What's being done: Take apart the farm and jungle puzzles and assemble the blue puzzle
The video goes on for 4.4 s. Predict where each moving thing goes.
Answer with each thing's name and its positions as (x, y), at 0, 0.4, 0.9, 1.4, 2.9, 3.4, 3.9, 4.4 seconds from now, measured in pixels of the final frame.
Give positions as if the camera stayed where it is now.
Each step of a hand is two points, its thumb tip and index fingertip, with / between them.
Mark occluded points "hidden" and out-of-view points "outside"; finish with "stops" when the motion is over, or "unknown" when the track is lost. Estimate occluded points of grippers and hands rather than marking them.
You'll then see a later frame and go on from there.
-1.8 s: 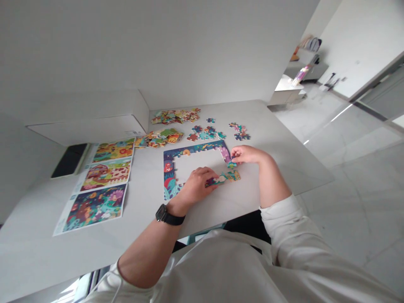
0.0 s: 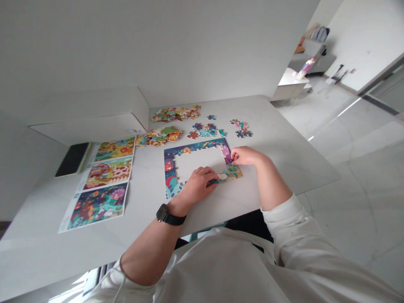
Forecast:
left hand: (215, 184)/(220, 180) (214, 184)/(219, 181) (227, 186)/(233, 174) (233, 181)/(234, 170) (190, 162)/(181, 149) (194, 163)/(184, 150) (204, 176)/(194, 155) (203, 175)/(194, 154)
right hand: (233, 165)/(231, 161) (233, 164)/(231, 161) (234, 162)/(232, 159) (234, 161)/(232, 159) (209, 156)/(213, 143) (209, 156)/(212, 144) (204, 167)/(206, 150) (203, 165)/(205, 149)

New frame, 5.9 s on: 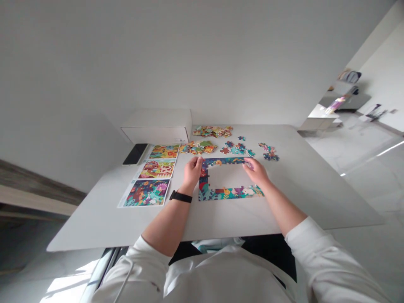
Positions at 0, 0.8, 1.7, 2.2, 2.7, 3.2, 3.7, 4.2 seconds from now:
teal puzzle piece: (251, 152) hidden (257, 152) (255, 152) (254, 151) (241, 168) (234, 176) (235, 178)
left hand: (201, 157)/(204, 163) (202, 156)/(204, 167) (206, 157)/(206, 168) (207, 159)/(208, 169) (208, 160)/(209, 169) (224, 160)/(220, 164) (233, 175)/(230, 178) (231, 176)/(229, 178)
right hand: (243, 165)/(242, 159) (250, 155)/(252, 147) (257, 155)/(258, 148) (258, 155)/(258, 148) (256, 149)/(255, 143) (243, 162)/(242, 156) (235, 172)/(233, 166) (236, 177)/(234, 173)

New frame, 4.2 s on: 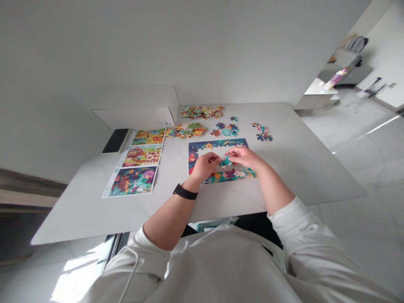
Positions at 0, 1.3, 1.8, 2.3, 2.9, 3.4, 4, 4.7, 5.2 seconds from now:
left hand: (221, 159)/(219, 161) (224, 167)/(226, 165) (224, 168)/(227, 166) (225, 162)/(223, 162) (223, 165)/(225, 167) (222, 168)/(225, 166) (222, 170)/(226, 167) (220, 166)/(222, 160) (221, 171)/(221, 162)
right hand: (226, 160)/(225, 157) (237, 164)/(235, 162) (235, 165)/(234, 163) (228, 160)/(229, 156) (231, 160)/(232, 157) (230, 162)/(229, 159) (231, 160)/(229, 159) (226, 162)/(224, 161) (225, 165)/(222, 161)

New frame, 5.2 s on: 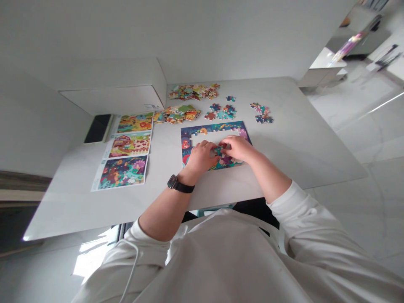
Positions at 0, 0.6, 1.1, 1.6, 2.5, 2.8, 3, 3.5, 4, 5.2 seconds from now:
light turquoise puzzle piece: (229, 114) (229, 114) (229, 114) (229, 114) (223, 116) (221, 115) (221, 113) (221, 107) (240, 126) (227, 148)
left hand: (218, 157)/(217, 149) (218, 157)/(216, 150) (213, 153)/(216, 149) (208, 135)/(207, 153) (191, 127)/(200, 135) (192, 127)/(202, 135) (193, 127)/(203, 135) (200, 128)/(204, 136) (209, 132)/(205, 149) (220, 159)/(223, 149)
right hand: (222, 151)/(219, 147) (223, 155)/(221, 150) (223, 154)/(220, 150) (229, 129)/(235, 145) (220, 121)/(221, 114) (220, 122)/(222, 113) (221, 120)/(222, 110) (219, 107)/(224, 105) (241, 126)/(244, 122) (227, 149)/(227, 145)

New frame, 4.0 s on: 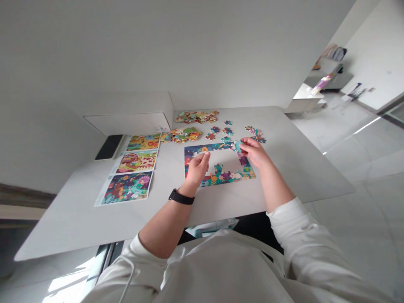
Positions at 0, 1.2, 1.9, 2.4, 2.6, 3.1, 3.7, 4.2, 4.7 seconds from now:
light turquoise puzzle piece: (237, 146) (226, 166) stops
left hand: (210, 151)/(207, 166) (219, 176)/(222, 166) (220, 177)/(225, 171) (221, 176)/(226, 172) (221, 177)/(227, 173) (223, 178)/(227, 172) (221, 170)/(224, 168) (201, 148)/(204, 161) (199, 147)/(204, 151)
right hand: (238, 146)/(240, 143) (226, 166)/(226, 162) (227, 167)/(226, 163) (229, 168)/(226, 164) (229, 168)/(226, 164) (229, 169)/(226, 164) (232, 158)/(230, 154) (239, 147)/(237, 147) (230, 142)/(230, 139)

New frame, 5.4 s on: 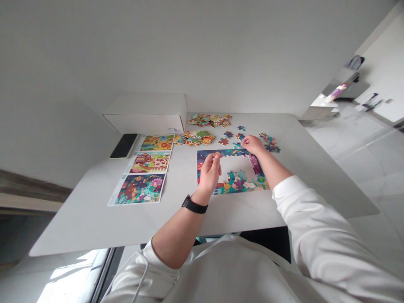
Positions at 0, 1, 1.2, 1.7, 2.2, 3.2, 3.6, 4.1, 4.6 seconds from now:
blue and red puzzle piece: (240, 136) (240, 136) (240, 136) (240, 136) (249, 137) (252, 139) stops
teal and pink puzzle piece: (271, 141) (271, 141) (271, 141) (271, 141) (271, 141) (269, 139) (268, 137) (239, 160) (238, 161)
left hand: (218, 154)/(221, 158) (218, 154)/(220, 159) (216, 153)/(219, 159) (215, 153)/(219, 159) (216, 154)/(219, 159) (219, 155)/(219, 159) (222, 156)/(221, 160) (232, 163)/(226, 163) (232, 163)/(226, 165)

